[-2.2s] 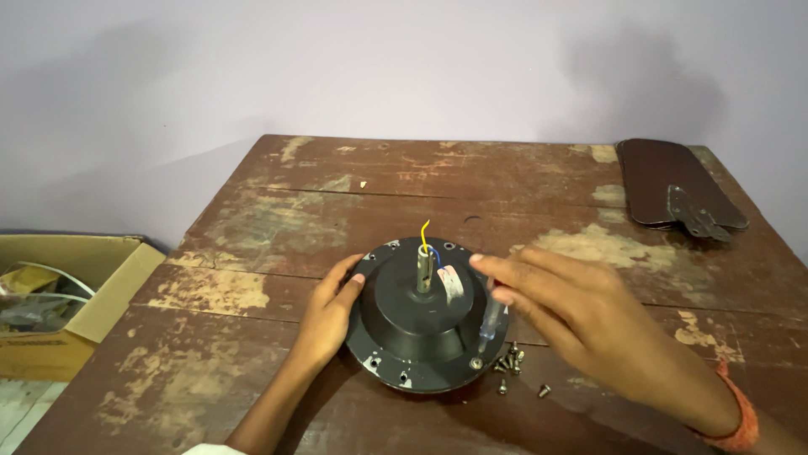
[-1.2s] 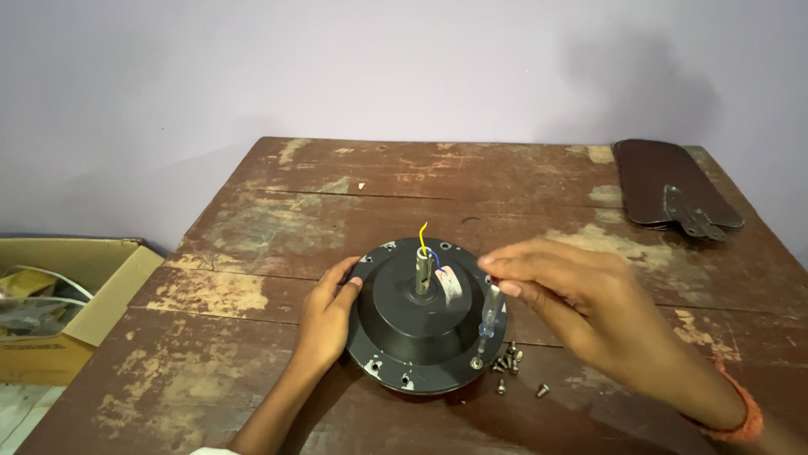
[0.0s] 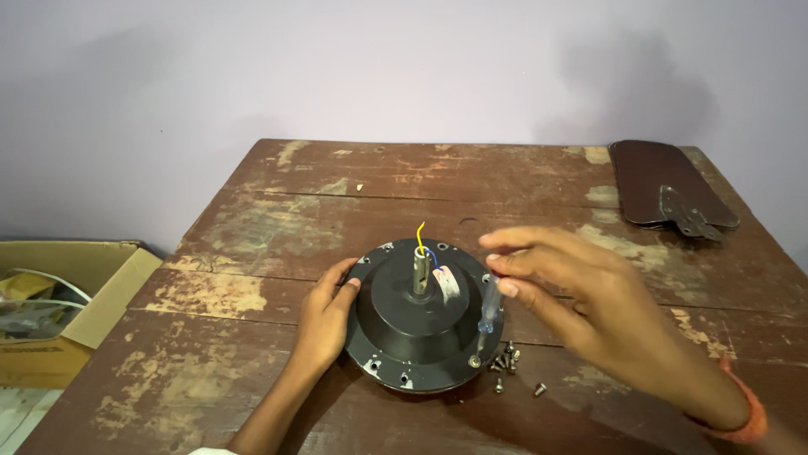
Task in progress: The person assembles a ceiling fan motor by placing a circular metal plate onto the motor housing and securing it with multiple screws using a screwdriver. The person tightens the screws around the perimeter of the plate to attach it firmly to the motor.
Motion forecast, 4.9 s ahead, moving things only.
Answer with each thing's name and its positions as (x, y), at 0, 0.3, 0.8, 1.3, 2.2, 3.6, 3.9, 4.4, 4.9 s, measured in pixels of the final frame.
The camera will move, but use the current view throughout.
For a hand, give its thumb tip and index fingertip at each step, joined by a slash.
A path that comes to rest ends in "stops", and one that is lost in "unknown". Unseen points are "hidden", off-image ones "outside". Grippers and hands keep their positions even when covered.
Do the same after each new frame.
clear screwdriver with red cap: (487, 311) (495, 320) (494, 316) (493, 319) (501, 313) (507, 332) (491, 328) (519, 317) (500, 312)
right hand: (507, 298)/(494, 275) (502, 303)/(498, 275) (507, 289)/(503, 262) (501, 295)/(498, 270) (508, 289)/(508, 269) (489, 314)/(548, 319) (478, 309)/(478, 306) (512, 340)/(492, 298) (487, 332)/(466, 268)

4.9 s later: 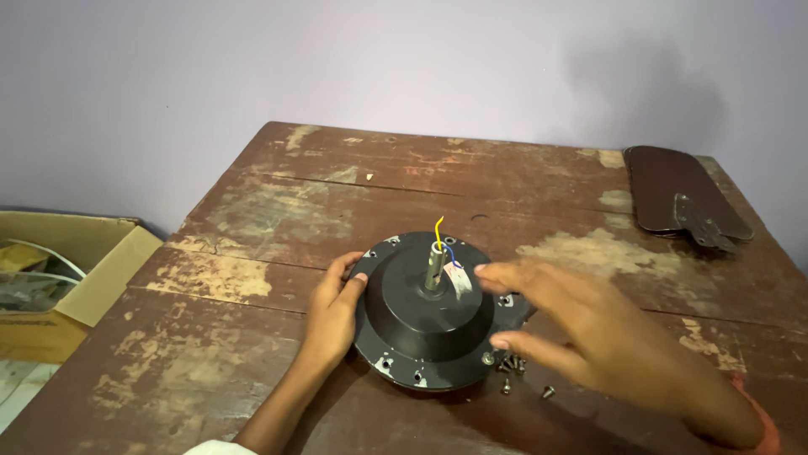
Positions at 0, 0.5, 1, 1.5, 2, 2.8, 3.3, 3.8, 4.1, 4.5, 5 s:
clear screwdriver with red cap: (513, 316) (515, 316) (517, 314) (521, 322) (504, 316) (520, 317) (533, 315) (531, 322) (550, 330) (539, 337) (544, 340)
left hand: (361, 274)/(364, 255) (360, 274)/(364, 254) (362, 275)/(364, 254) (360, 274)/(365, 255) (360, 276)/(361, 254) (362, 273)/(361, 263) (359, 274)/(366, 275) stops
right hand: (498, 336)/(480, 269) (500, 329)/(490, 288) (487, 337)/(494, 282) (510, 337)/(479, 290) (478, 329)/(476, 279) (511, 311)/(503, 269) (511, 307)/(537, 295) (519, 304)/(525, 250) (575, 346)/(542, 312) (575, 341)/(563, 325) (550, 362)/(576, 347)

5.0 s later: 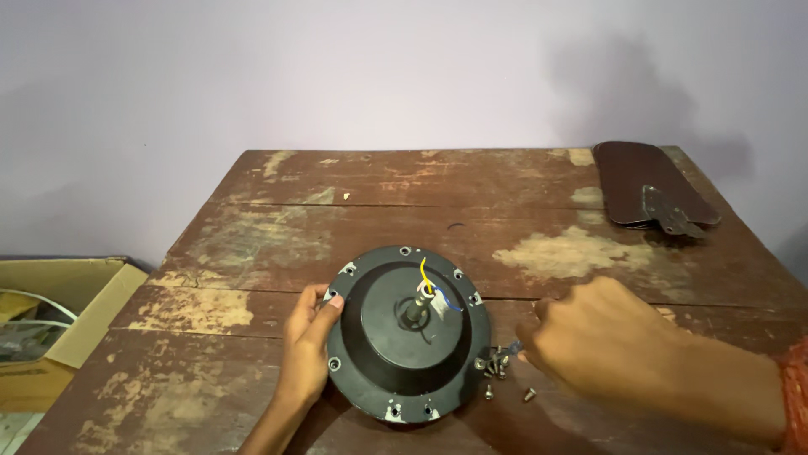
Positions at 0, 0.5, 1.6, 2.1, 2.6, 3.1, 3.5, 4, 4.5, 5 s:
clear screwdriver with red cap: (521, 346) (522, 348) (557, 328) stops
small silver screw: (480, 364) (479, 364) (480, 352) (480, 352) (480, 352) (484, 320) (466, 289) (459, 290) stops
small silver screw: hidden hidden hidden hidden (478, 389) (475, 377) (482, 341) (448, 409) (414, 417) (417, 418)
left hand: (335, 299)/(346, 292) (336, 301)/(344, 294) (332, 307)/(335, 301) (331, 305)/(334, 299) (326, 298)/(332, 306) (327, 307)/(308, 335) (331, 292)/(331, 313) stops
right hand: (534, 364)/(559, 347) (525, 351)/(557, 354) (554, 340)/(566, 315) (492, 387)/(488, 372) (489, 404)/(483, 386) (485, 389)/(476, 373) (489, 352)/(483, 337) (459, 419)/(456, 406) (424, 439)/(425, 427) (429, 442)/(431, 431)

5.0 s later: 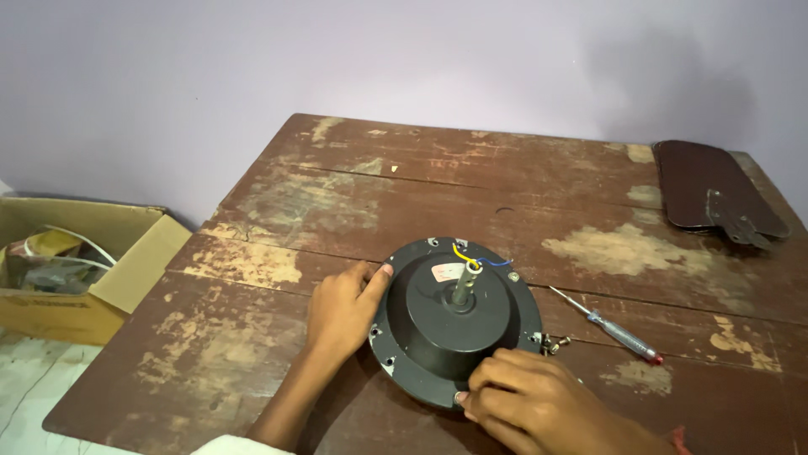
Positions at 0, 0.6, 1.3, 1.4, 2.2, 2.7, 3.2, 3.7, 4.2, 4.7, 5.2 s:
right hand: (470, 422)/(473, 412) (471, 420)/(468, 409) (467, 404)/(466, 383) (466, 408)/(461, 388) (473, 411)/(462, 396) (464, 411)/(461, 395) (464, 410)/(463, 390) (462, 412)/(453, 381) (468, 411)/(455, 388) (467, 408)/(456, 382) (461, 416)/(444, 380)

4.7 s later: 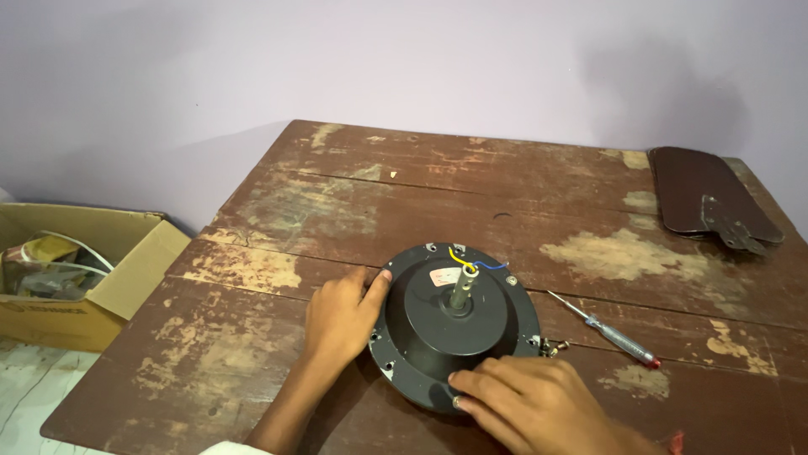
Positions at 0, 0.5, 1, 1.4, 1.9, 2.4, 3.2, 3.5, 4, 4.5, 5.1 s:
clear screwdriver with red cap: (609, 332) (609, 332) (601, 332) (609, 292) (564, 376) (552, 377) (511, 369) (508, 372) (511, 356) (519, 361) (497, 357)
small silver screw: (457, 402) (472, 401) (486, 400) (486, 400) (486, 400) (488, 401) (484, 411) (488, 405) stops
right hand: (468, 411)/(457, 385) (462, 419)/(445, 382) (624, 359)/(637, 341) (614, 302)/(608, 289) (580, 398)/(567, 369) (573, 395)/(541, 357) (525, 371)/(499, 367) (508, 387)/(504, 370) (493, 381)/(504, 341) (512, 367)/(494, 345) (469, 376)/(495, 342)

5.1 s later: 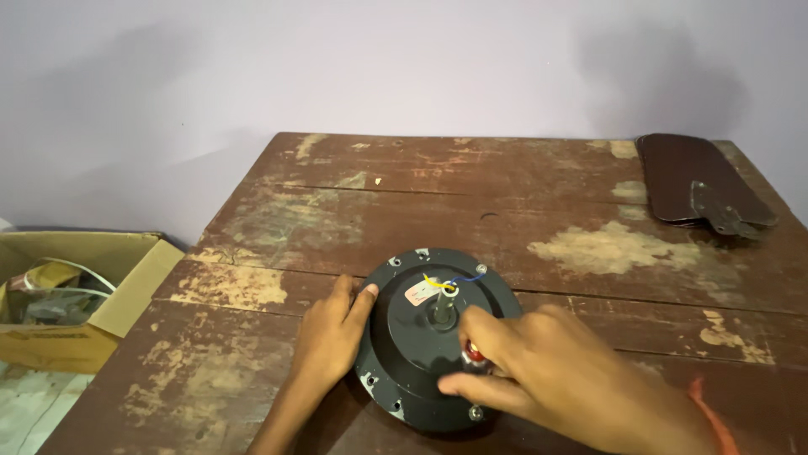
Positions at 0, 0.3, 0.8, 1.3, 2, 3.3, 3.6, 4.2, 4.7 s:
clear screwdriver with red cap: (475, 365) (469, 352) (488, 356) (479, 365) (484, 355) (501, 339) (486, 344) (478, 363) (487, 361)
right hand: (450, 386)/(477, 348) (434, 370)/(439, 320) (484, 350)/(447, 321) (460, 384)/(471, 339) (491, 348)/(468, 293) (496, 351)/(520, 284) (516, 334)/(478, 270) (489, 356)/(465, 320) (481, 363)/(490, 307)

